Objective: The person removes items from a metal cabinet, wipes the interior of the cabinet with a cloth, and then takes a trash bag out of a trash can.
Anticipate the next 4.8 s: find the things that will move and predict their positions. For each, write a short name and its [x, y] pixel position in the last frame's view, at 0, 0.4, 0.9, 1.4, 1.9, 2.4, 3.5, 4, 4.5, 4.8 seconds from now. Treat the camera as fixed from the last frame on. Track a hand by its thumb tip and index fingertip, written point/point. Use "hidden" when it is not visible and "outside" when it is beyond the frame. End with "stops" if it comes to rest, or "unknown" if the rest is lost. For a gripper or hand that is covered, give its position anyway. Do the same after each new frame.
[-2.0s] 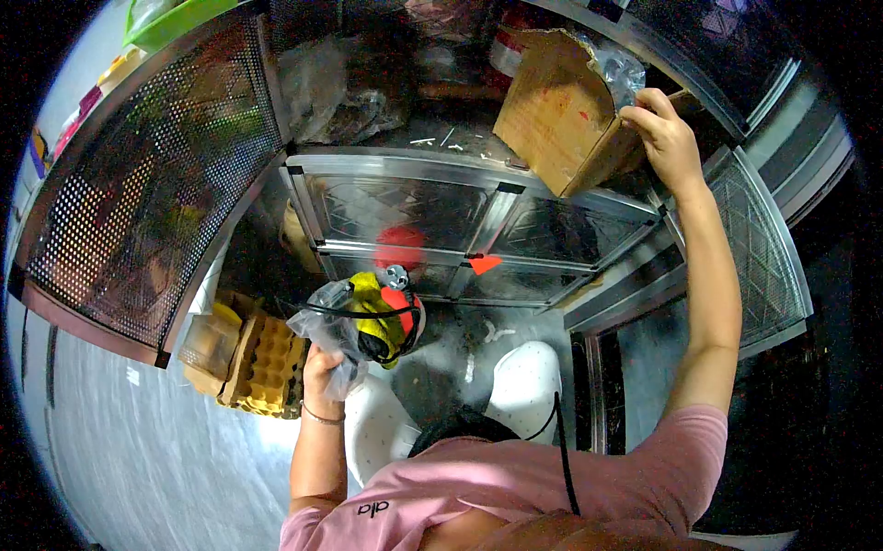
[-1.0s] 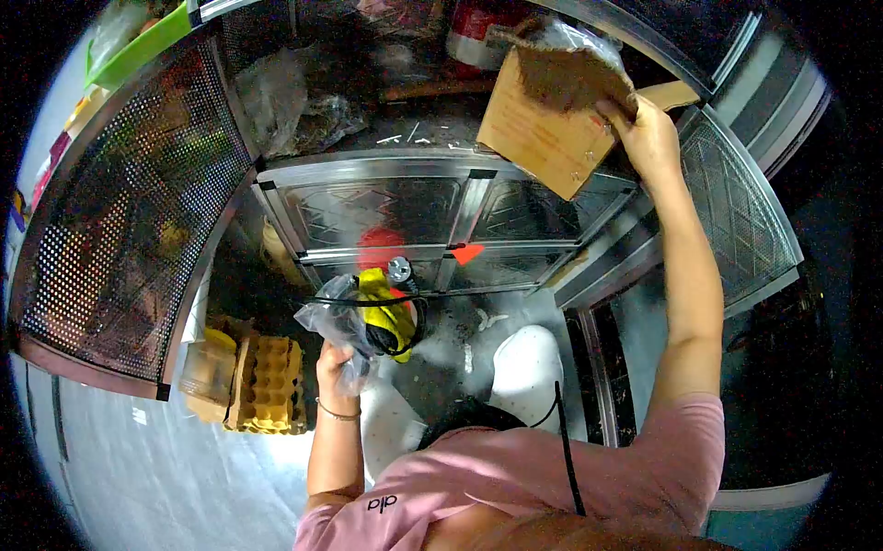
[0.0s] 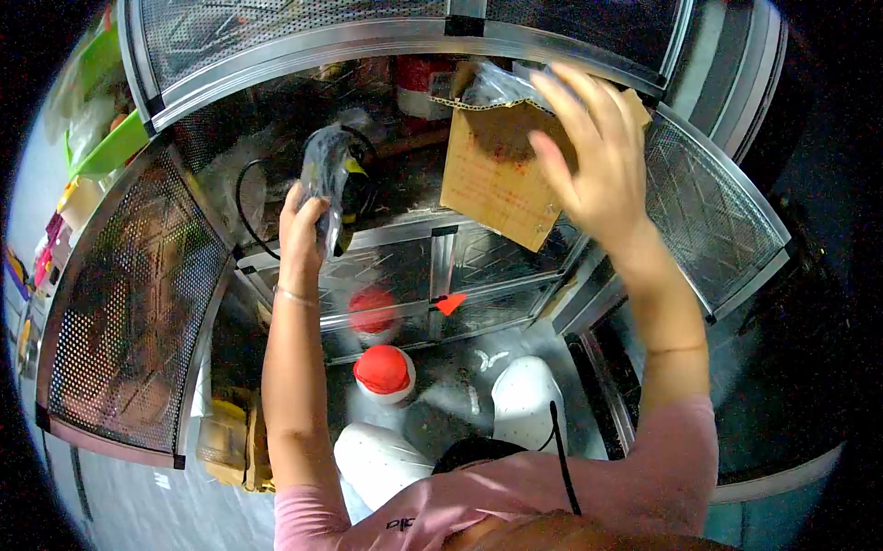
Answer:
brown cardboard box: [513, 163] [510, 168] [514, 171] [519, 172] [542, 186] [536, 181] [588, 223] [636, 406] [671, 407] [621, 391]
right hand: [545, 131]/[550, 81] [475, 86]/[473, 79] [468, 90]/[468, 77] [480, 89]/[487, 88] [573, 228]/[586, 143] [650, 214]/[603, 162] [716, 286]/[705, 270] [778, 422]/[781, 404] [752, 371]/[754, 366] [633, 371]/[634, 369]

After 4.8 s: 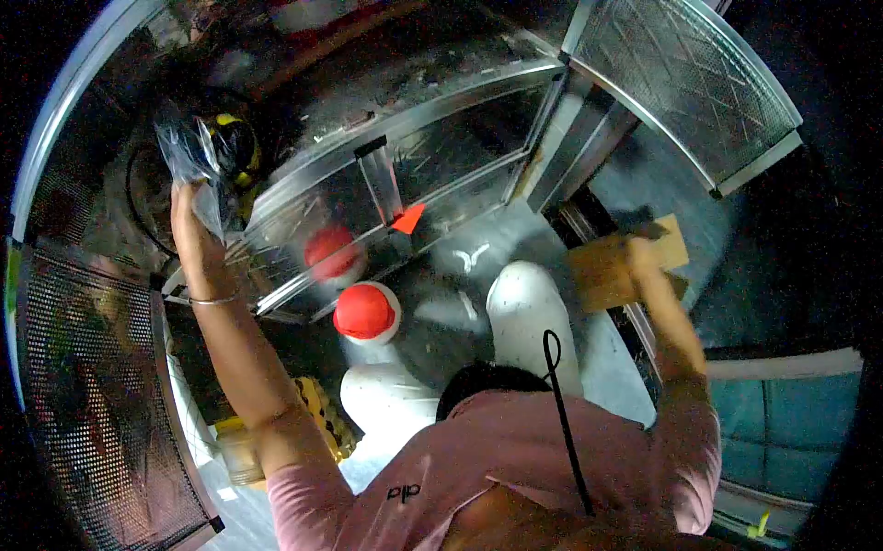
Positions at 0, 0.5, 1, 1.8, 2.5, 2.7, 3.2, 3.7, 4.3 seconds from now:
brown cardboard box: [621, 269] [599, 249] [587, 272] stops
plastic-wrapped appliance with black cord: [200, 158] [195, 163] [183, 178] [191, 167] [193, 158] stops
clear bag of white items: hidden hidden [234, 48] [234, 48] [221, 29] [300, 30] [389, 12] outside outside
left hand: [188, 176]/[193, 158] [189, 178]/[189, 155] [172, 200]/[174, 169] [179, 182]/[183, 151] [186, 187]/[189, 155] [187, 186]/[192, 159] [182, 176]/[188, 154] [187, 178]/[194, 151] [187, 179]/[196, 152]
right hand: [631, 246]/[631, 244] [527, 240]/[535, 239] [355, 50]/[341, 48] unknown

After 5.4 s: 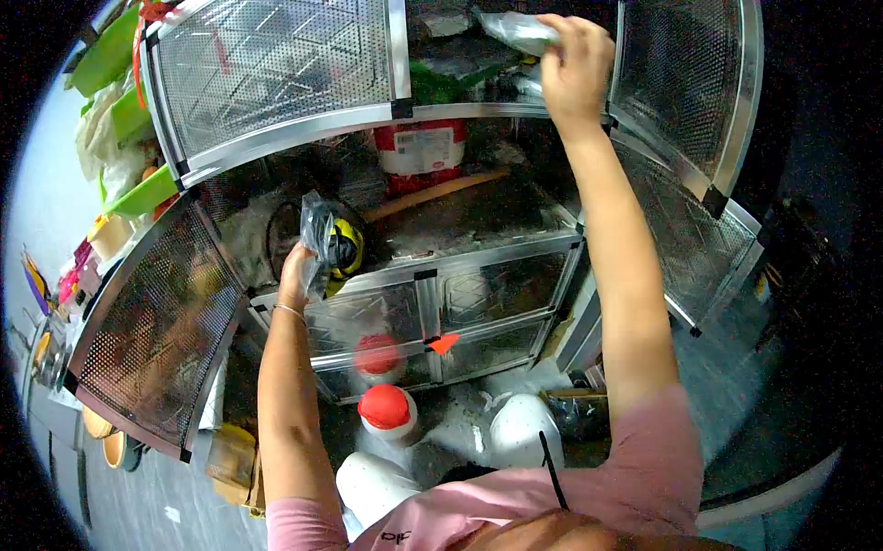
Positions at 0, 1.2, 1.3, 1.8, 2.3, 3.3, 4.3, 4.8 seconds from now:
clear bag of white items: [519, 32] [511, 89] stops
red pack of paper cups: [421, 152] [416, 154] [415, 152] [414, 153] [459, 164] [525, 43] [468, 36] [463, 28]
right hand: [551, 40]/[537, 15] [431, 148]/[437, 114] [430, 145]/[434, 111] [445, 165]/[441, 128] [497, 180]/[494, 161] [586, 33]/[575, 34] [477, 58]/[496, 51] [488, 47]/[503, 31]

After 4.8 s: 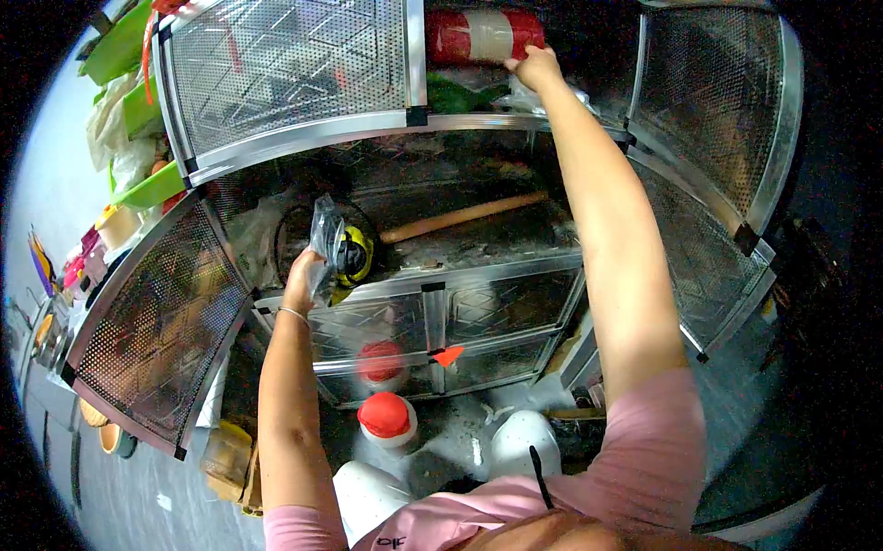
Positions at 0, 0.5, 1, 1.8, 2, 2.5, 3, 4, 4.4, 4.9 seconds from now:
red pack of paper cups: [483, 36] [486, 56] [489, 53] stops
wooden rolling pin: [464, 215] [464, 215] [464, 215] [464, 215] [464, 215] [464, 215] [464, 215] [460, 218] [462, 205] [433, 213]
green and clear plastic packet: hidden hidden hidden [496, 151] [506, 168] [580, 123] [583, 82] [597, 97] stops
right hand: [507, 57]/[523, 41] [539, 63]/[534, 49] [526, 195]/[524, 189] [507, 160]/[505, 148] [522, 155]/[522, 143] [612, 110]/[603, 88] [584, 99]/[578, 97] [461, 214]/[451, 199] [459, 206]/[455, 194] [399, 210]/[398, 196]

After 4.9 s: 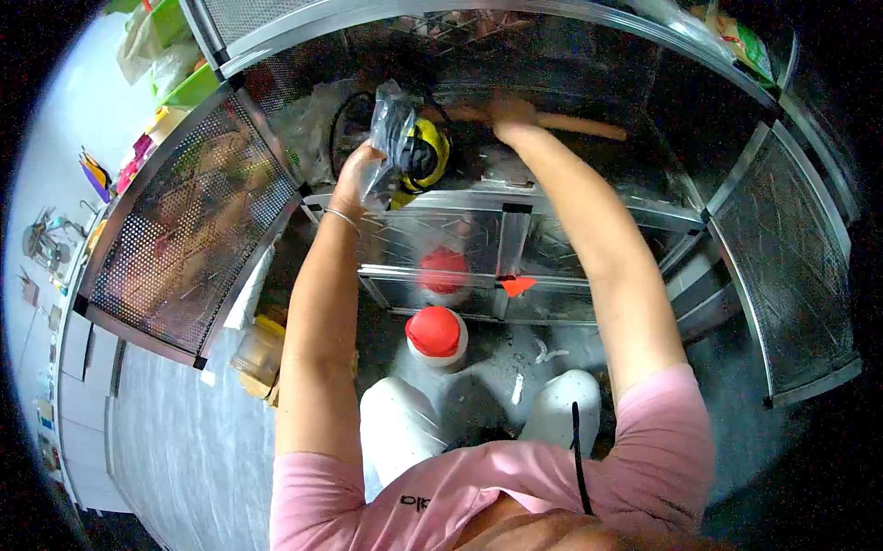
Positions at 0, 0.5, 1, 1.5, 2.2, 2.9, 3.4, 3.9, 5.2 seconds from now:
plastic-wrapped appliance with black cord: [395, 141] [393, 141] [323, 248] [286, 330] [293, 387] stops
yellow cloth: [426, 153] [426, 153] [365, 256] [322, 336] [323, 391] [330, 396] [328, 398] stops
wooden rolling pin: [531, 120] [496, 68] [461, 161] [409, 185] [482, 208] stops
clear bag of dried herbs: [317, 127] [317, 127] [317, 127] [317, 127] [345, 125] [380, 134] [421, 121] [429, 119] [433, 164]
left hand: [382, 149]/[394, 140] [377, 148]/[394, 134] [299, 263]/[333, 233] [265, 345]/[295, 308] [284, 401]/[291, 362] [290, 410]/[293, 375] stops
right hand: [489, 109]/[491, 93] [511, 72]/[512, 55] [457, 111]/[446, 112] [423, 149]/[410, 142] [338, 99]/[358, 96] [386, 95]/[387, 84] [430, 86]/[428, 93] [458, 91]/[453, 83] [517, 176]/[510, 163]

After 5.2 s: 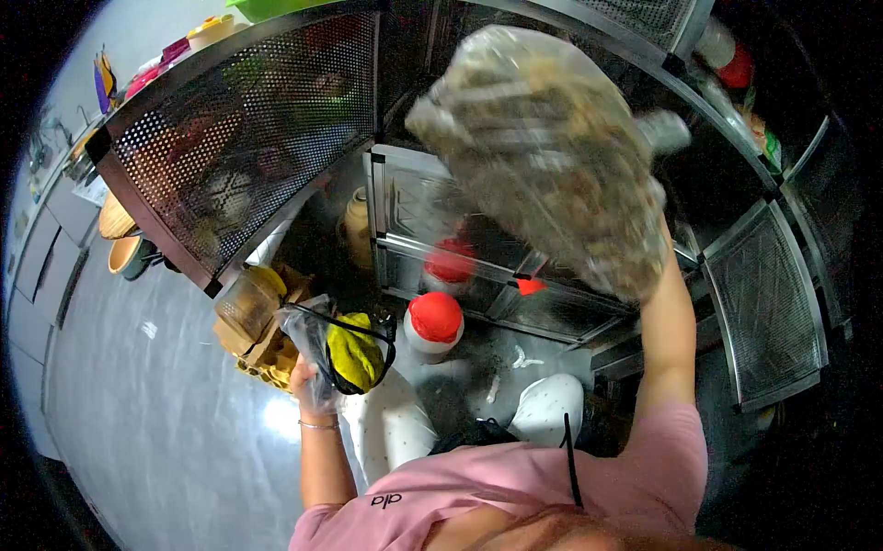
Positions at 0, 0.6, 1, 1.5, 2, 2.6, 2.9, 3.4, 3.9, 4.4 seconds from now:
plastic-wrapped appliance with black cord: [322, 347] [357, 287] [388, 273] [402, 285] [446, 283] [432, 278] [429, 264] [426, 172] [478, 114] [444, 104]
yellow cloth: [355, 351] [391, 300] [414, 283] [429, 297] [481, 294] [498, 309] [553, 316] [693, 274] [672, 232] [602, 201]
clear bag of dried herbs: [549, 154] [549, 337] [499, 362] [497, 382] stops
left hand: [309, 363]/[321, 327] [346, 307]/[363, 282] [381, 289]/[400, 266] [388, 296]/[413, 281] [435, 295]/[460, 280] [421, 292]/[444, 270] [421, 283]/[450, 254] [420, 181]/[427, 170] [474, 134]/[466, 116] [451, 124]/[430, 101]
right hand: [609, 186]/[592, 175] [567, 342]/[564, 326] [505, 366]/[510, 359] [485, 386]/[489, 377] [508, 301]/[509, 261] [531, 316]/[517, 304] [607, 297]/[564, 276] [738, 271]/[722, 245] [668, 206]/[675, 209] [607, 197]/[603, 184]

